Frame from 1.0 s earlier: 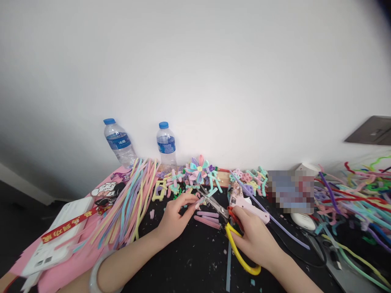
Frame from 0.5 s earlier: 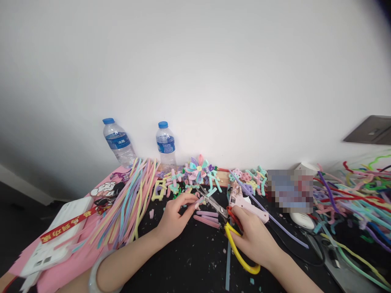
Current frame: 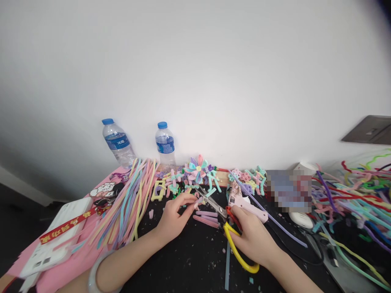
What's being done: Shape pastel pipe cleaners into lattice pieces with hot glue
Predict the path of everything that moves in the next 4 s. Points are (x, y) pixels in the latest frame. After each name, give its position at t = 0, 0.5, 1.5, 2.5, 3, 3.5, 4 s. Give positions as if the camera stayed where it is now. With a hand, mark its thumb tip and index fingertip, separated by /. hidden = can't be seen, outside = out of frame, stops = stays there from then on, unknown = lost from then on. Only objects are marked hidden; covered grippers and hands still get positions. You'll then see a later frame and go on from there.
yellow-handled scissors: (227, 224) (227, 223) (249, 199) (246, 189) (248, 192) (251, 195) (251, 195)
short lilac pipe cleaner piece: (199, 201) (200, 201) (199, 198) (203, 202) (204, 204) (208, 209) (208, 215)
left hand: (195, 204)/(197, 202) (195, 204)/(197, 202) (195, 202)/(198, 198) (196, 204)/(202, 202) (198, 205)/(203, 202) (201, 210)/(208, 208) (205, 215)/(210, 211)
right hand: (231, 227)/(233, 225) (231, 227)/(233, 226) (247, 202)/(253, 200) (258, 195)/(250, 183) (248, 198)/(242, 189) (224, 217)/(221, 202) (221, 217)/(216, 215)

